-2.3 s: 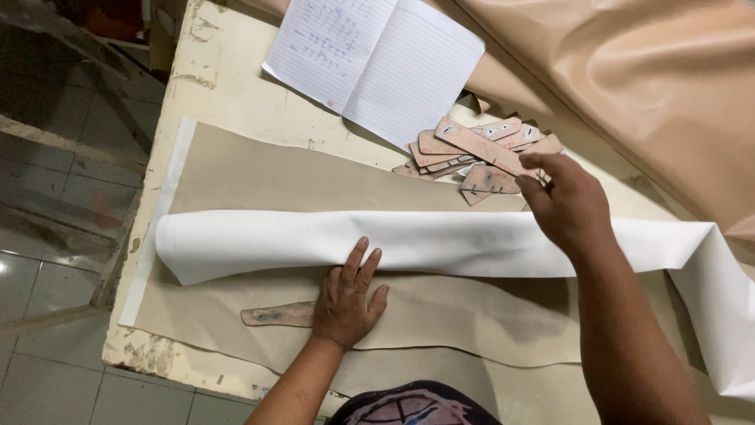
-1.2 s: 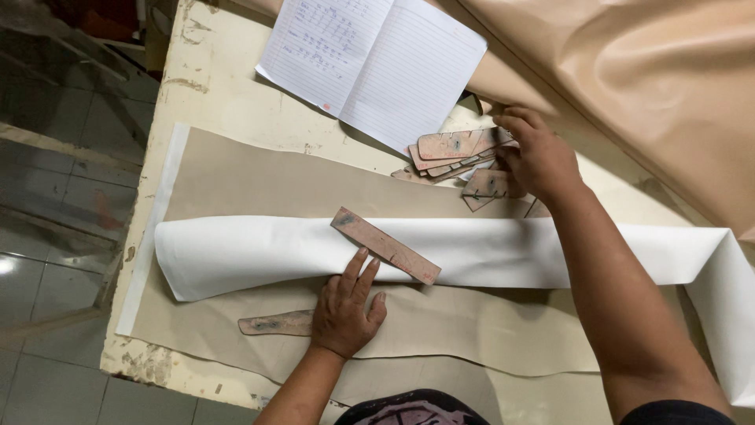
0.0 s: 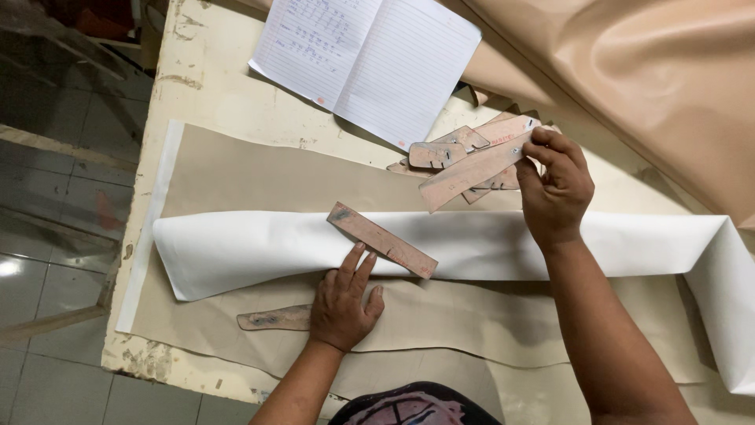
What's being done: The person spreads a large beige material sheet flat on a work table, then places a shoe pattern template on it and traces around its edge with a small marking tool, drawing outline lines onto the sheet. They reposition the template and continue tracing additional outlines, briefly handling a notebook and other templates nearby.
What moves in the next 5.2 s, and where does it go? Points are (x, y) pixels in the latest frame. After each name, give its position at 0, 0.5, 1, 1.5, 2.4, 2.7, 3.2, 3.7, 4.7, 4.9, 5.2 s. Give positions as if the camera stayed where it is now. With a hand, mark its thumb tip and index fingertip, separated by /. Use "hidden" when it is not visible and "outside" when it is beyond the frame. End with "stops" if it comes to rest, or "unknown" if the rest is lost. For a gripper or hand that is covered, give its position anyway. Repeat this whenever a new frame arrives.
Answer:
large beige sheet with white backing: (442, 281) (444, 284) (483, 241) stops
tapered pattern template with two holes: (474, 170) (428, 201) (549, 354) (578, 341) (576, 322) (597, 313) stops
left hand: (377, 290)/(371, 253) (377, 284)/(371, 252) (395, 176)/(382, 118) (514, 356)/(524, 322) (511, 366)/(530, 335) (505, 358)/(520, 321) (522, 353)/(525, 317) (530, 356)/(535, 321) stops
right hand: (521, 159)/(525, 147) (459, 241)/(459, 232) (576, 335)/(587, 329) (572, 311)/(591, 308) (546, 339)/(560, 329) (564, 336)/(562, 328) (552, 323)/(564, 306) (567, 348)/(567, 312) stops

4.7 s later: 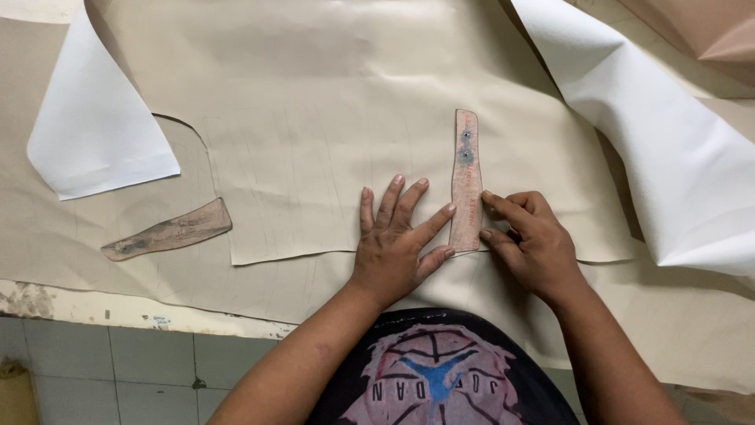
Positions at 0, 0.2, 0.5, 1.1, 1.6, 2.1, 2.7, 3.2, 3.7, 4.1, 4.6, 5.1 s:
tapered pattern template with two holes: (466, 181) (466, 180) (467, 180) (468, 182) (470, 178) (473, 162) (473, 161) (474, 156) (474, 170) (474, 180) stops
thin marking tool: hidden hidden hidden hidden hidden hidden hidden hidden (494, 183) (494, 255) (489, 258) (463, 258)
left hand: (451, 253)/(451, 211) (452, 251)/(452, 209) (451, 249)/(454, 209) (453, 249)/(454, 210) (453, 240)/(465, 210) (471, 245)/(470, 201) (461, 230)/(475, 194) (456, 221)/(474, 169) (453, 216)/(474, 167) (456, 238)/(475, 174) (459, 233)/(475, 183) (463, 203)/(472, 184)
right hand: (483, 235)/(485, 195) (483, 234)/(485, 196) (483, 233)/(486, 195) (485, 235)/(486, 196) (508, 195)/(501, 174) (466, 195)/(467, 184) (473, 131)/(478, 122) (481, 113)/(489, 108) (504, 197)/(507, 192) (506, 270)/(508, 265) (498, 273)/(501, 266) (470, 267)/(470, 260)

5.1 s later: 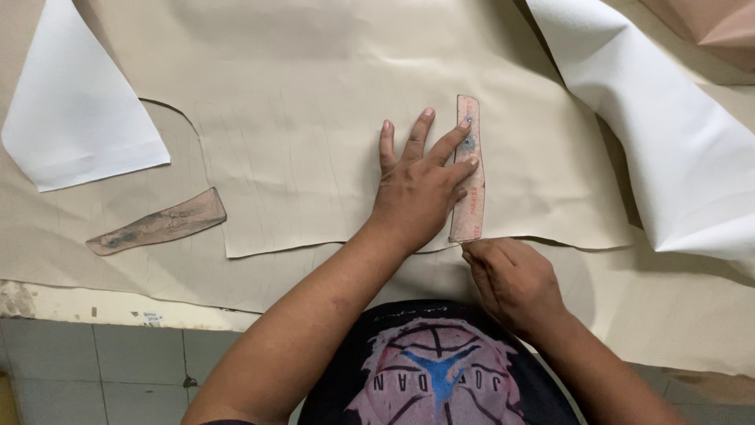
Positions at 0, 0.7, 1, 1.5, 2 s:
thin marking tool: (462, 246) (494, 153) (493, 147) (488, 122) (508, 219)
left hand: (461, 191)/(470, 172) (458, 194)/(459, 167) (458, 193)/(458, 171) (459, 194)/(459, 171) (469, 211)/(463, 196)
right hand: (469, 254)/(470, 248) (498, 155)/(500, 151) (495, 146)/(497, 143) (498, 119)/(500, 119) (504, 226)/(482, 220)

